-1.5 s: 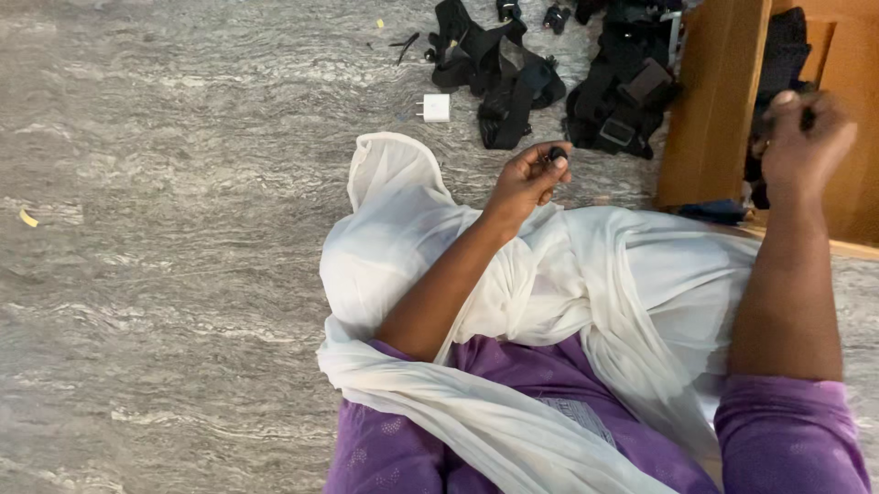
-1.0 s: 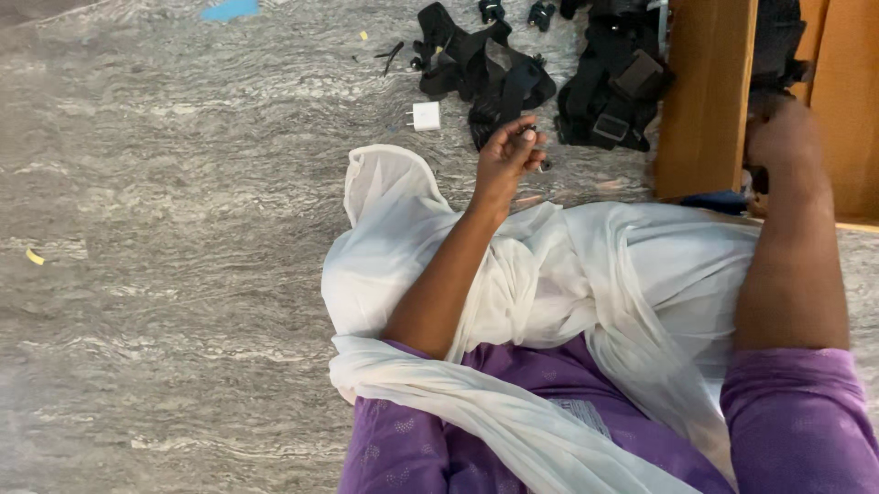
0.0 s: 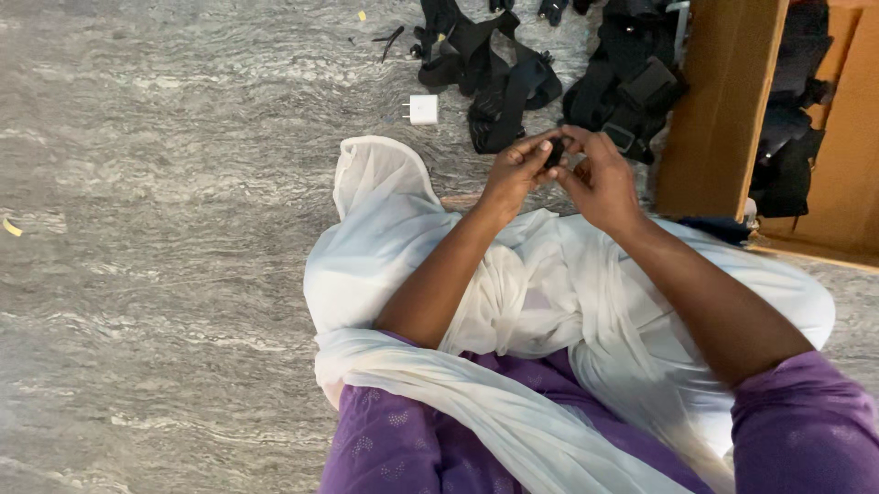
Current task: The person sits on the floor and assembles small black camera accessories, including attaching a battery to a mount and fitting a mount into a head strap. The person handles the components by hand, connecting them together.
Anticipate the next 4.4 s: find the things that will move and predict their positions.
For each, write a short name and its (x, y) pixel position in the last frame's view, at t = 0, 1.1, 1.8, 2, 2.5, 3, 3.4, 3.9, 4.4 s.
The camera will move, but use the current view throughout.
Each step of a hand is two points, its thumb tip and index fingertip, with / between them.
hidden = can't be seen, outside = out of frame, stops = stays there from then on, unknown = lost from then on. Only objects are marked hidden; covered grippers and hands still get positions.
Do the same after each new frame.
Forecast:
small black camera mount with screw: (554, 151) (531, 176) (550, 148) (555, 145) (554, 131) (571, 145) (580, 152) (579, 160) (575, 180)
black buckle clip: hidden (567, 158) (586, 127) (576, 133) (603, 126) (607, 142) (598, 157) (590, 154) (582, 169)
left hand: (548, 146)/(560, 136) (523, 174)/(528, 173) (564, 165)/(555, 129) (557, 167)/(554, 125) (558, 153)/(549, 111) (559, 152)/(570, 141) (579, 177)/(580, 136) (581, 187)/(579, 139) (575, 201)/(573, 156)
right hand: (553, 171)/(565, 130) (578, 155)/(573, 153) (600, 134)/(595, 125) (583, 147)/(584, 138) (610, 139)/(613, 114) (614, 158)/(615, 136) (616, 158)/(615, 157) (606, 157)/(606, 161) (592, 164)/(596, 172)

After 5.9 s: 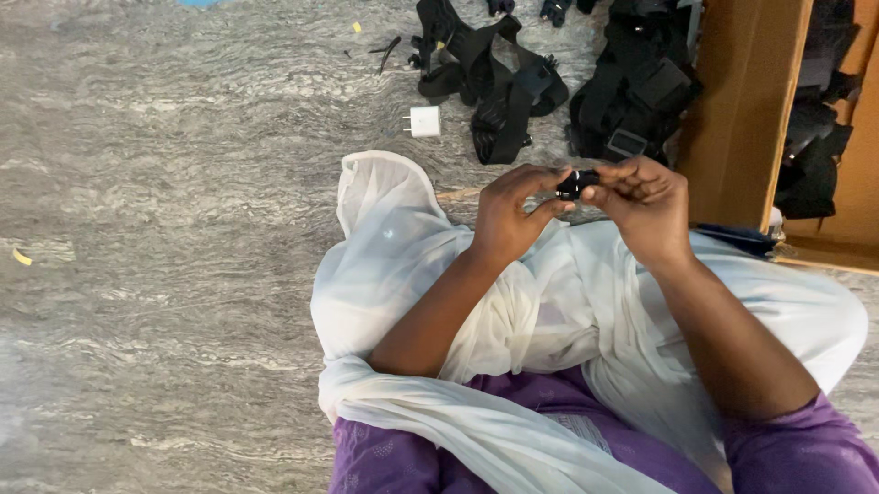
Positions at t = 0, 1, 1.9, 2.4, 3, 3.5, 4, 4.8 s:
small black camera mount with screw: (570, 187) (564, 176) (566, 176) (568, 176) (567, 180) (566, 188) (554, 181) (559, 150)
black buckle clip: (588, 180) (582, 173) (585, 174) (585, 173) (585, 177) (583, 184) (569, 179) (572, 159)
left hand: (572, 207)/(564, 174) (565, 189)/(564, 161) (567, 188)/(564, 160) (567, 190)/(566, 162) (569, 193)/(566, 165) (569, 202)/(568, 175) (558, 192)/(556, 170) (550, 150)/(548, 153)
right hand: (594, 190)/(602, 179) (581, 185)/(578, 168) (586, 180)/(586, 167) (588, 182)/(585, 168) (587, 183)/(584, 170) (584, 193)/(581, 176) (566, 186)/(567, 178) (559, 174)/(570, 145)

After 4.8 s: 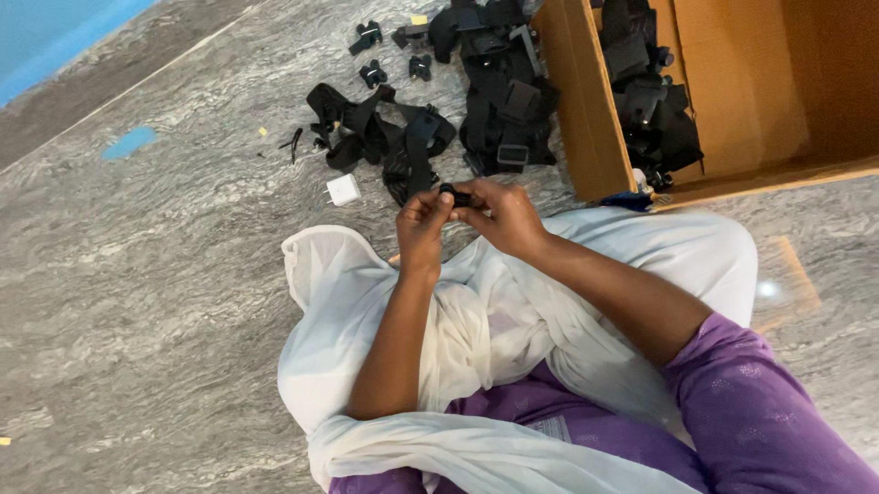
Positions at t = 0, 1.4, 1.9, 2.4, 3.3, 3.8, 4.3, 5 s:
small black camera mount with screw: (450, 195) hidden hidden hidden (482, 203) (472, 189) (485, 207) (466, 214)
left hand: (445, 196)/(446, 198) outside/(601, 481) unknown
right hand: (455, 215)/(455, 189) (569, 126)/(581, 118) (442, 210)/(428, 188) (428, 207)/(409, 194) (495, 186)/(475, 187) (482, 171)/(471, 175) (484, 175)/(476, 185) (475, 196)/(470, 198)

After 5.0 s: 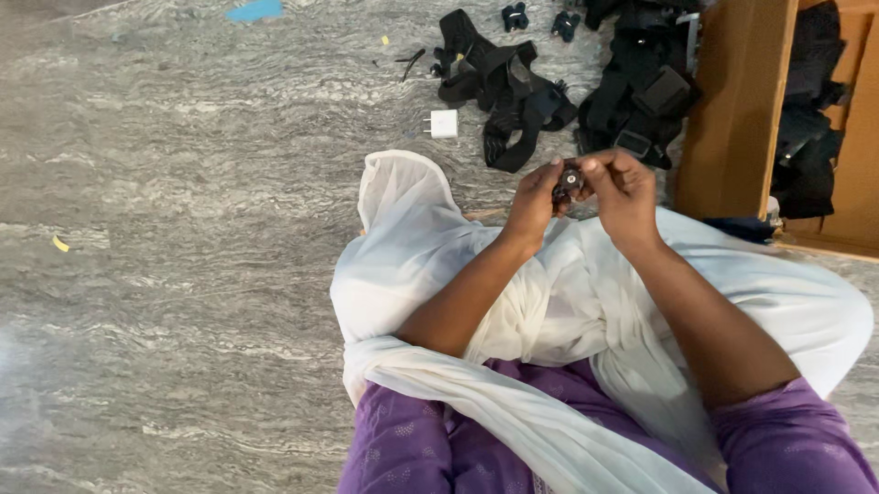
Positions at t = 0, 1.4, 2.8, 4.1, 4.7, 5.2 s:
small black camera mount with screw: (567, 182) (583, 168) (587, 164) hidden hidden hidden
left hand: (558, 157)/(578, 169) (566, 158)/(572, 162) (576, 168)/(577, 154) (529, 143)/(536, 140) (533, 137)/(518, 107) (529, 209)/(523, 175)
right hand: (587, 166)/(580, 167) (585, 182)/(587, 153) (592, 180)/(598, 153) (827, 149)/(831, 138) (782, 164)/(784, 159) (780, 130)/(798, 119)

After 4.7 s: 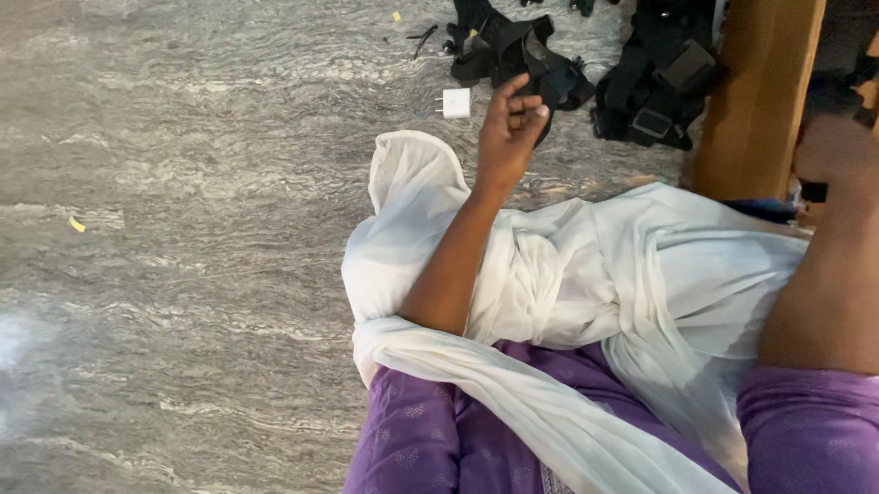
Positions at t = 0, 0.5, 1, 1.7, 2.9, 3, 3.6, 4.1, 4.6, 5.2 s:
black head strap with mount plate: (552, 82) (542, 97) (565, 118) (587, 171) (581, 161) (573, 154) (583, 164) (610, 183) (590, 193) (588, 163)
left hand: (543, 114)/(528, 82) (537, 191)/(531, 156) (583, 130)/(575, 94) (557, 140)/(607, 130) (564, 117)/(579, 136) (563, 118)/(580, 132) (592, 136)/(572, 150) (593, 137)/(580, 151) (583, 126)/(571, 157) (562, 121)/(562, 128)
right hand: (801, 146)/(803, 141) (803, 106)/(822, 94) (628, 158)/(638, 107) (593, 194)/(589, 173) (598, 172)/(569, 154) (584, 176)/(560, 155) (587, 187)/(592, 117) (594, 152)/(598, 143) (610, 131)/(603, 160) (595, 149)/(599, 104)

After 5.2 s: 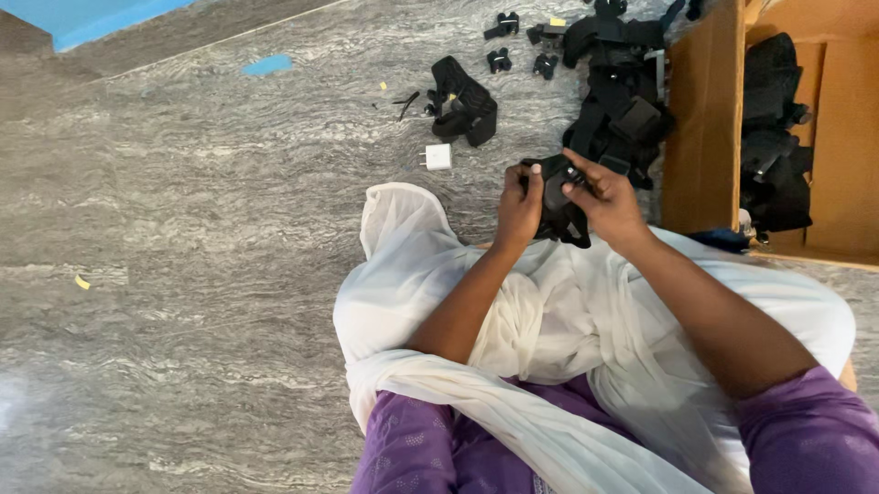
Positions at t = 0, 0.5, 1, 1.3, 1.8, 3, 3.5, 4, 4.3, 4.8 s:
black head strap with mount plate: (556, 200) (537, 208) (554, 212) (628, 174) (816, 168) (812, 200) stops
black head strap with yellow tag: (463, 102) (463, 102) (463, 102) (463, 102) (463, 102) (468, 104) (497, 130) (554, 199) (543, 200) (567, 196)
left hand: (533, 169)/(535, 176) (536, 170)/(551, 167) (508, 156)/(516, 151) (504, 151)/(528, 166) (496, 153)/(504, 152) (500, 166)/(490, 131) (520, 131)/(507, 120) (505, 178)/(522, 171) (508, 173)/(520, 173) (548, 206)/(546, 168)
right hand: (563, 190)/(563, 154) (547, 207)/(546, 182) (560, 211)/(561, 200) (683, 146)/(687, 148) (836, 148)/(834, 154) (753, 131)/(758, 132) (700, 134)/(703, 131) (601, 199)/(616, 136) (561, 222)/(555, 200) (589, 205)/(583, 185)

